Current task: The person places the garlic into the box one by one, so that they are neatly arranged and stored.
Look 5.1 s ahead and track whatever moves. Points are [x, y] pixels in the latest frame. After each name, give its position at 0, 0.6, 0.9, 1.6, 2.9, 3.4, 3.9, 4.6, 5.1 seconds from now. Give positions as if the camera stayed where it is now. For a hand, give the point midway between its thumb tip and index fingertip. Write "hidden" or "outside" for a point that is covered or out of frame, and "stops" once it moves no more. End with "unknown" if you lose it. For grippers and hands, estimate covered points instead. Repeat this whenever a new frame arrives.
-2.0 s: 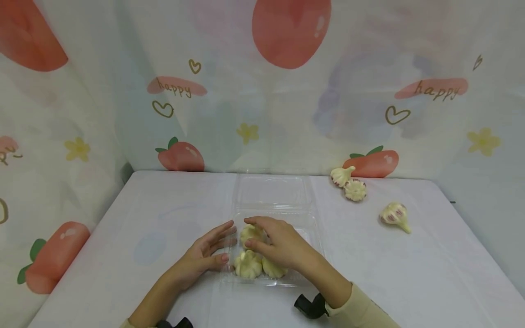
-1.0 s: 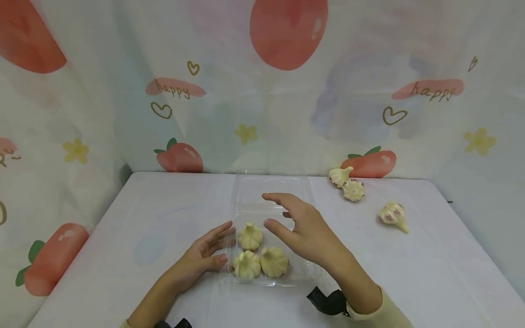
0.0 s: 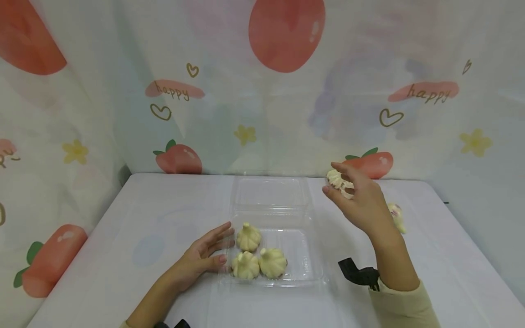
white garlic bulb with purple streaks: [395, 216] [395, 216] [395, 216] [391, 214] [337, 205] [327, 204] [322, 208] [323, 207] [333, 200]
right hand: [336, 176] [372, 179] [388, 184] [396, 209] [342, 203] [332, 203] [329, 208] [329, 208] [339, 200]

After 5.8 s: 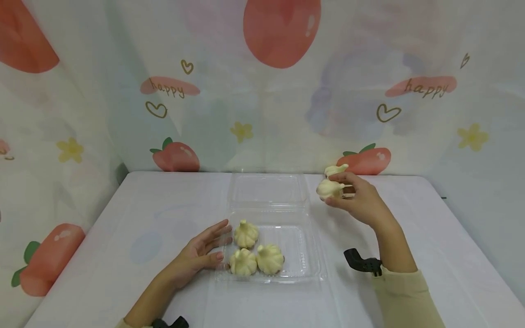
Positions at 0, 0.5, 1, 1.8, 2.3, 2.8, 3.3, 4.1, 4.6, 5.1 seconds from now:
white garlic bulb with purple streaks: [328, 190] [321, 191] [313, 193] [302, 203] [287, 215] [279, 222] [271, 226] [266, 231] stops
right hand: [336, 189] [328, 191] [320, 195] [307, 204] [293, 216] [285, 224] [276, 228] [277, 230] [287, 232] [279, 226]

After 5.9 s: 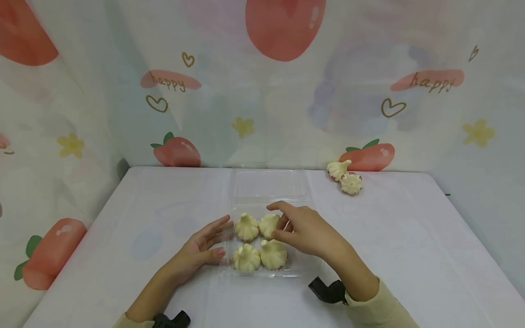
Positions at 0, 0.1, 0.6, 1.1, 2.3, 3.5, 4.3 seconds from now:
white garlic bulb with purple streaks: [351, 183] [351, 183] [351, 183] hidden [351, 183] [334, 193] [331, 196]
right hand: [279, 222] [280, 219] [307, 197] [329, 182] [354, 179] [340, 194] [335, 196]

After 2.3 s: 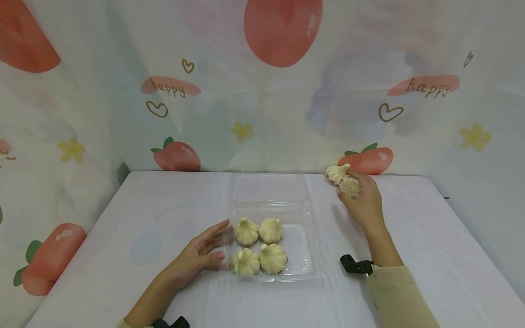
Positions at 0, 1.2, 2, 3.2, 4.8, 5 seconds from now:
white garlic bulb with purple streaks: [349, 187] [333, 197] [330, 199] [324, 194] [310, 204] [309, 207]
right hand: [353, 182] [339, 197] [334, 199] [326, 193] [311, 208] [310, 211]

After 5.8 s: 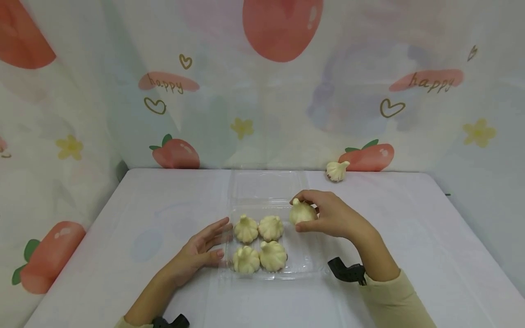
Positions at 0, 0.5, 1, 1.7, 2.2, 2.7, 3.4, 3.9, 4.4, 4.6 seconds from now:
white garlic bulb with purple streaks: [302, 213] [301, 217] [303, 223] [304, 225] [296, 227] stops
right hand: [304, 218] [304, 221] [304, 228] [307, 228] [306, 230] [305, 223] [325, 188] [338, 177] [356, 172] [355, 170]

